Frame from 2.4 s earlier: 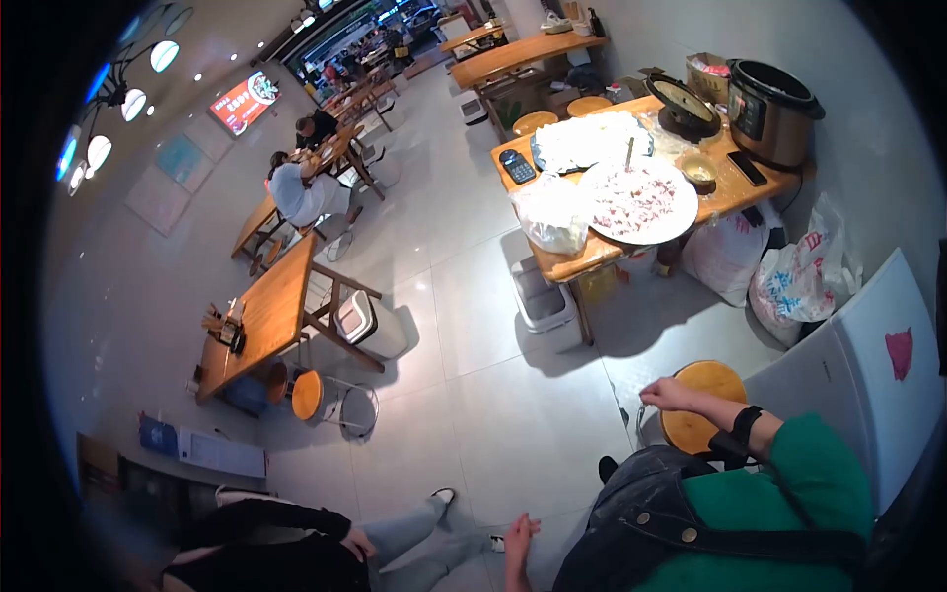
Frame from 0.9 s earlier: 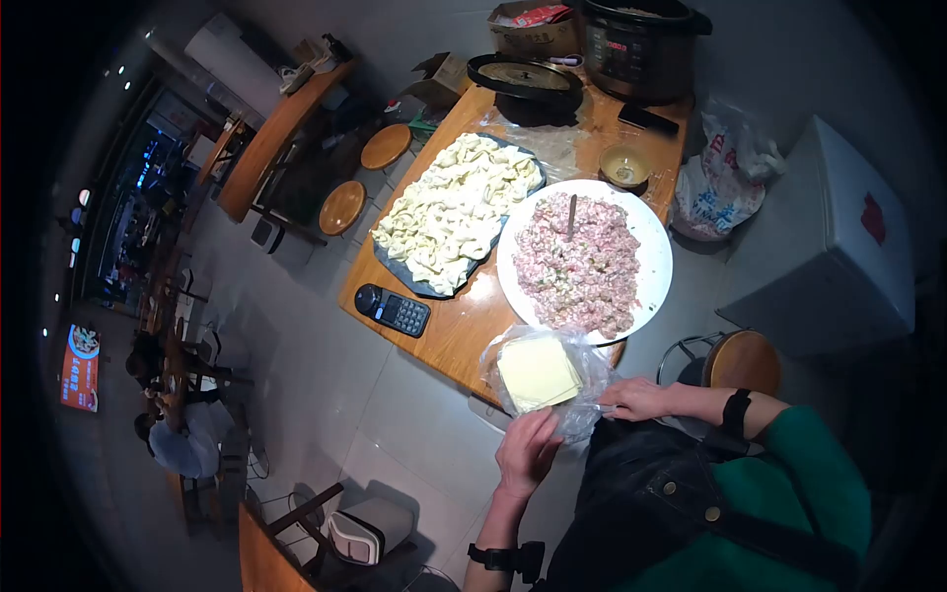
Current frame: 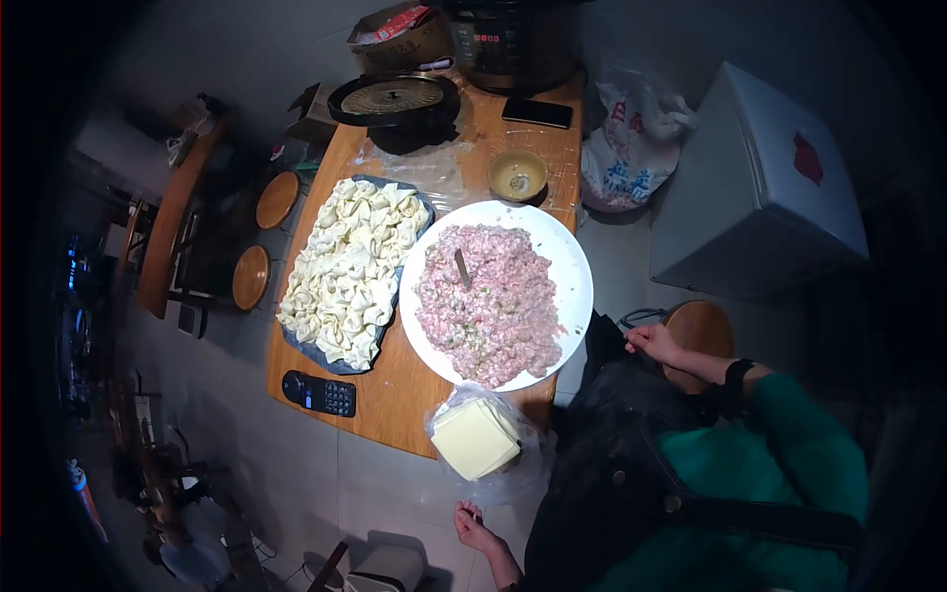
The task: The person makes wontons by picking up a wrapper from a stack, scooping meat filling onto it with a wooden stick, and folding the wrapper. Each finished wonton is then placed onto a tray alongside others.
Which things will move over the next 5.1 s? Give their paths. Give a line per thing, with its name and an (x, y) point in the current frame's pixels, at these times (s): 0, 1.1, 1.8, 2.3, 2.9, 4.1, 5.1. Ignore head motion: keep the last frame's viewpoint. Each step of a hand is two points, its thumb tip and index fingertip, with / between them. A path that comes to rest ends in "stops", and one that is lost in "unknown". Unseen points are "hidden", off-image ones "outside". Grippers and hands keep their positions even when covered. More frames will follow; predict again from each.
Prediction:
flat wooden stick: (462, 268) (462, 268) (462, 268) (462, 268) (462, 268) (468, 285) (572, 298)
left hand: (460, 511)/(459, 502) (568, 382)/(578, 378) (565, 396)/(574, 394) (570, 447)/(572, 447) (571, 443)/(571, 441) (488, 543)/(477, 542) (502, 457)/(498, 451)
right hand: (627, 334)/(624, 338) (595, 289)/(584, 289) (592, 285)/(587, 282) (699, 399)/(655, 440) (777, 458)/(740, 511) (482, 266)/(479, 266) (595, 279)/(583, 286)

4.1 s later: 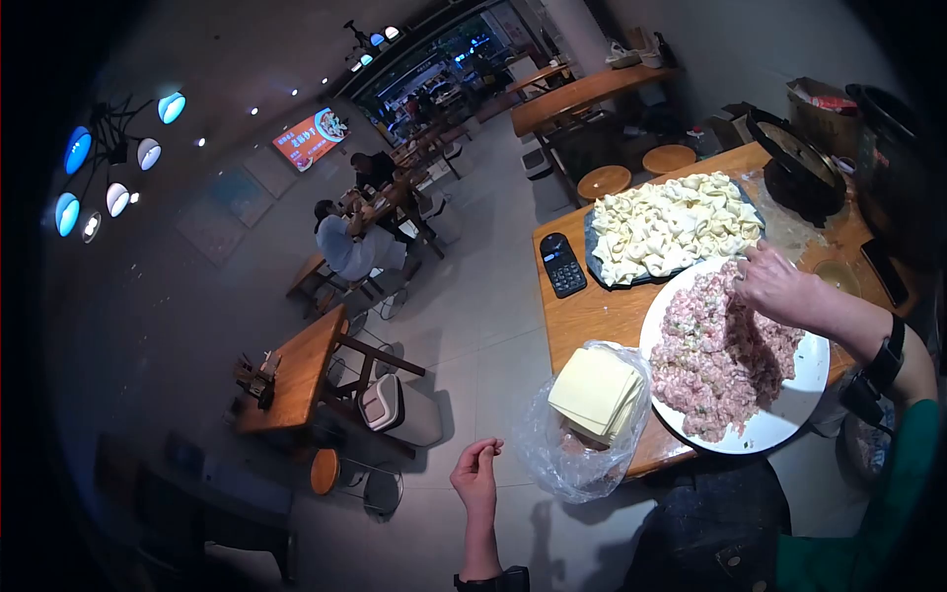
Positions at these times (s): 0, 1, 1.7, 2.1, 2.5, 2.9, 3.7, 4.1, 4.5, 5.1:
flat wooden stick: (732, 297) (778, 409) (746, 413) (734, 431) (740, 445) (733, 442) (724, 442) (714, 460) (748, 441) (725, 466)
square wonton wrapper: (592, 388) (596, 384) (597, 401) (647, 482) (689, 480) (695, 475) (692, 475) (690, 475) (695, 472) (678, 471)
left hand: (478, 445)/(477, 434) (588, 415)/(595, 404) (560, 396)/(586, 374) (627, 476)/(648, 456) (672, 474)/(690, 463) (678, 455)/(706, 449) unknown
right hand: (754, 292)/(753, 291) (806, 419)/(795, 408) (788, 432)/(769, 417) (775, 450)/(756, 433) (774, 469)/(759, 449) (770, 462)/(752, 447) (761, 462)/(745, 447) (758, 486)/(732, 469) (784, 469)/(769, 446) (765, 472)/(753, 457)

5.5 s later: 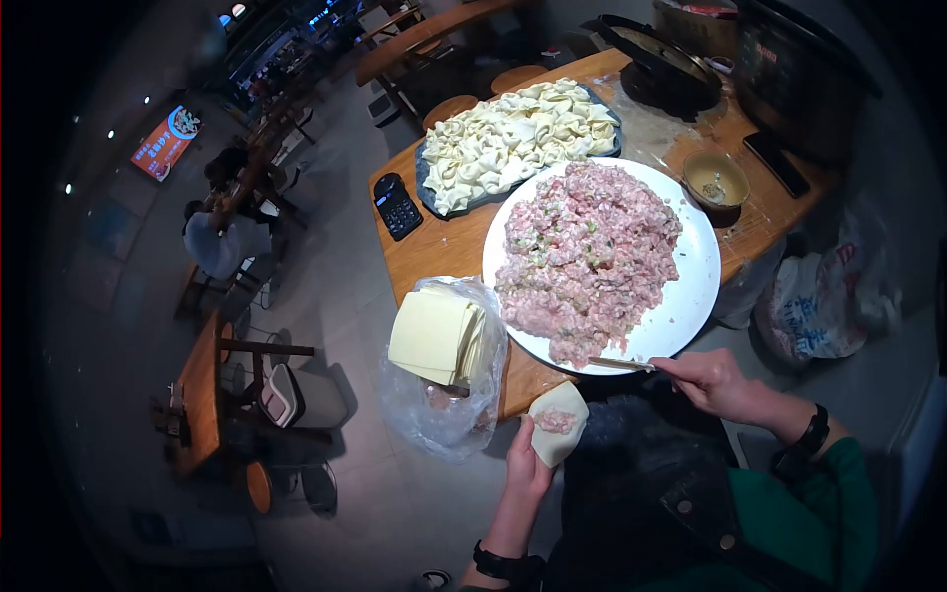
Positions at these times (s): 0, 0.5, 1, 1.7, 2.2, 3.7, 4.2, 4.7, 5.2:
flat wooden stick: (621, 364) (593, 398) (614, 374) (590, 407) (568, 363) (614, 314) (612, 297) (579, 372) (587, 109)
square wonton wrapper: (558, 422) (572, 407) (551, 426) (561, 414) (549, 389) (594, 353) (577, 346) (602, 359) (601, 147)
left hand: (524, 413)/(547, 401) (539, 393)/(566, 378) (523, 414)/(545, 399) (527, 399)/(553, 384) (488, 383)/(529, 354) (579, 330)/(581, 317) (541, 334)/(541, 308) (592, 354)/(599, 324) (479, 362)/(471, 333)
right hand: (676, 381)/(655, 362) (663, 414)/(629, 396) (667, 382)/(646, 367) (659, 415)/(624, 402) (624, 375)/(590, 355) (666, 308)/(664, 317) (604, 353)/(607, 337) (621, 340)/(607, 325) (611, 149)/(614, 126)

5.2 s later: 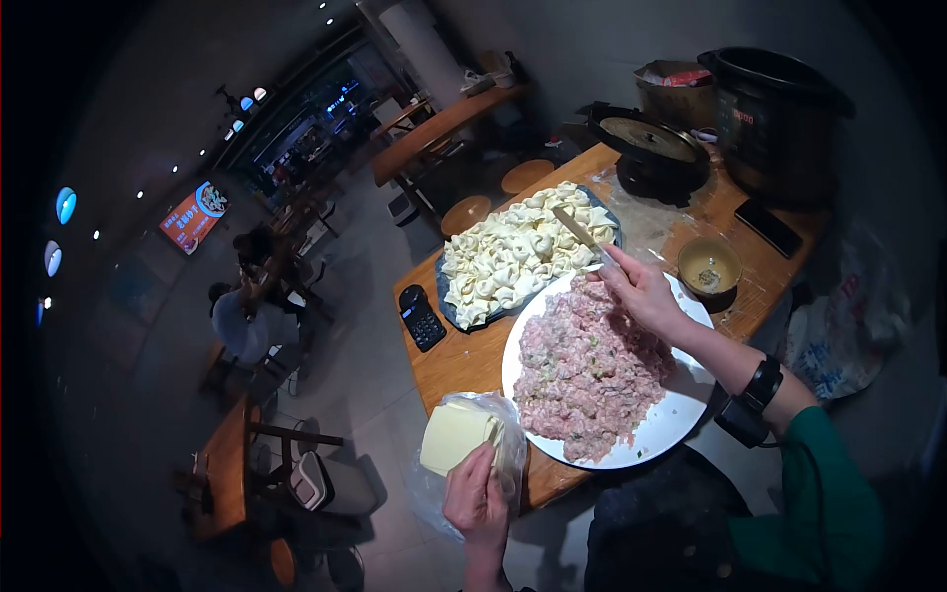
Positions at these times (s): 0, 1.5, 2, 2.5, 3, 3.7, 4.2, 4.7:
flat wooden stick: (580, 234) (641, 412) (643, 430) (642, 438) (638, 450) (620, 452) (652, 439) (602, 487)
square wonton wrapper: (456, 440) (408, 420) (528, 505) (574, 515) (594, 497) (602, 490) (602, 489) (594, 493)
left hand: (498, 468)/(490, 446) (371, 425)/(382, 410) (487, 514)/(505, 483) (550, 517)/(568, 502) (566, 495)/(588, 479) (574, 482)/(601, 463) (573, 482)/(598, 462) (563, 488)/(589, 468)
right hand: (602, 270)/(606, 244) (683, 413)/(665, 404) (698, 435)/(677, 429) (684, 443)/(663, 440) (682, 456)/(656, 447) (670, 467)/(638, 452) (704, 449)/(677, 437) (663, 490)/(627, 487)

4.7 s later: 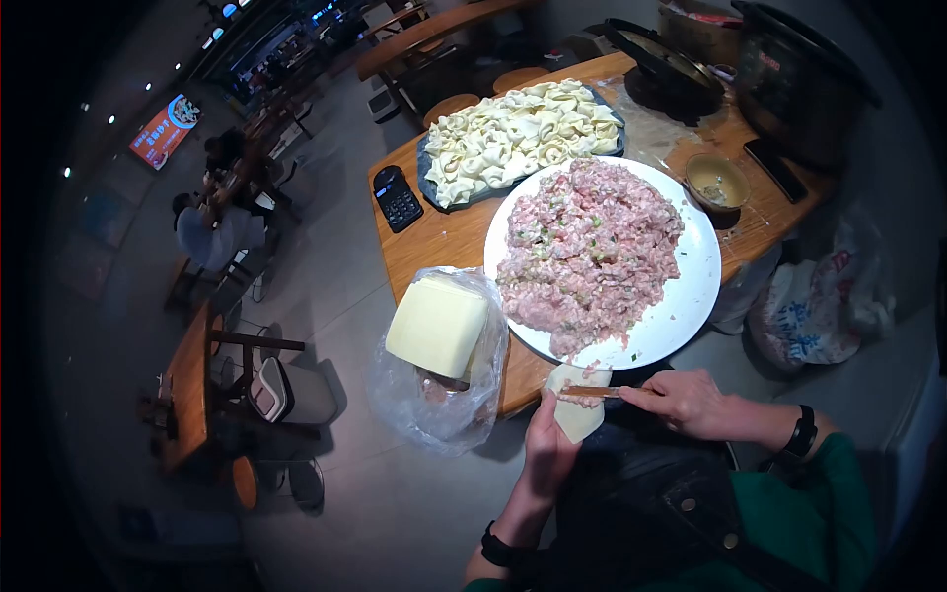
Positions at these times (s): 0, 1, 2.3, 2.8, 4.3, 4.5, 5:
flat wooden stick: (593, 391) (580, 373) (719, 179) (611, 321) (627, 118) (661, 205) (687, 278)
square wonton wrapper: (577, 401) (562, 397) (576, 357) (598, 361) (649, 159) hidden hidden
left hand: (548, 389)/(577, 369) (506, 385)/(546, 365) (569, 342)/(573, 327) (586, 342)/(581, 326) (465, 355)/(468, 331) (445, 352)/(447, 336) (442, 363)/(446, 352)
right hand: (659, 403)/(624, 393) (637, 390)/(601, 357) (749, 192)/(752, 194) (655, 325)/(649, 326) (656, 146)/(643, 140) (693, 227)/(676, 214) (718, 296)/(700, 287)

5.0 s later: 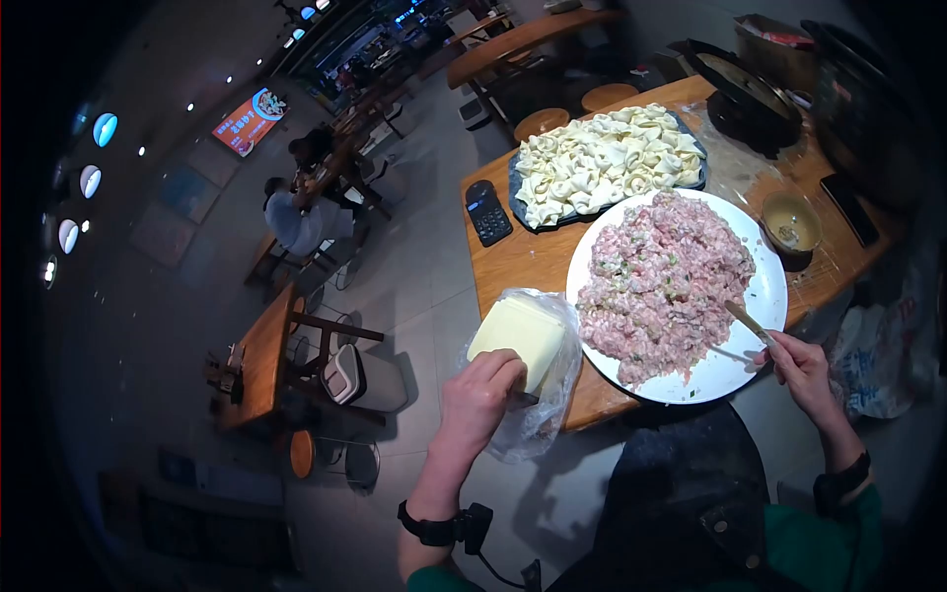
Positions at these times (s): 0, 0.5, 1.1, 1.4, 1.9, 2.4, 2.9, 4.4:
flat wooden stick: (750, 323) (728, 358) (707, 359) (703, 364) (711, 365) (685, 426) (685, 421) (806, 239)
square wonton wrapper: (518, 339) (459, 325) (608, 450) (635, 441) (656, 432) (652, 435) (665, 434) (623, 393)
left hand: (516, 378)/(521, 369) (428, 327)/(456, 300) (593, 437)/(605, 426) (614, 429)/(635, 419) (639, 412)/(662, 403) (627, 423)/(652, 413) (647, 419)/(671, 407) (614, 376)/(617, 360)
right hand: (776, 344)/(761, 333) (770, 379)/(756, 362) (754, 377)/(732, 361) (756, 380)/(731, 365) (756, 389)/(737, 370) (738, 445)/(708, 430) (735, 450)/(712, 426) (831, 268)/(825, 254)

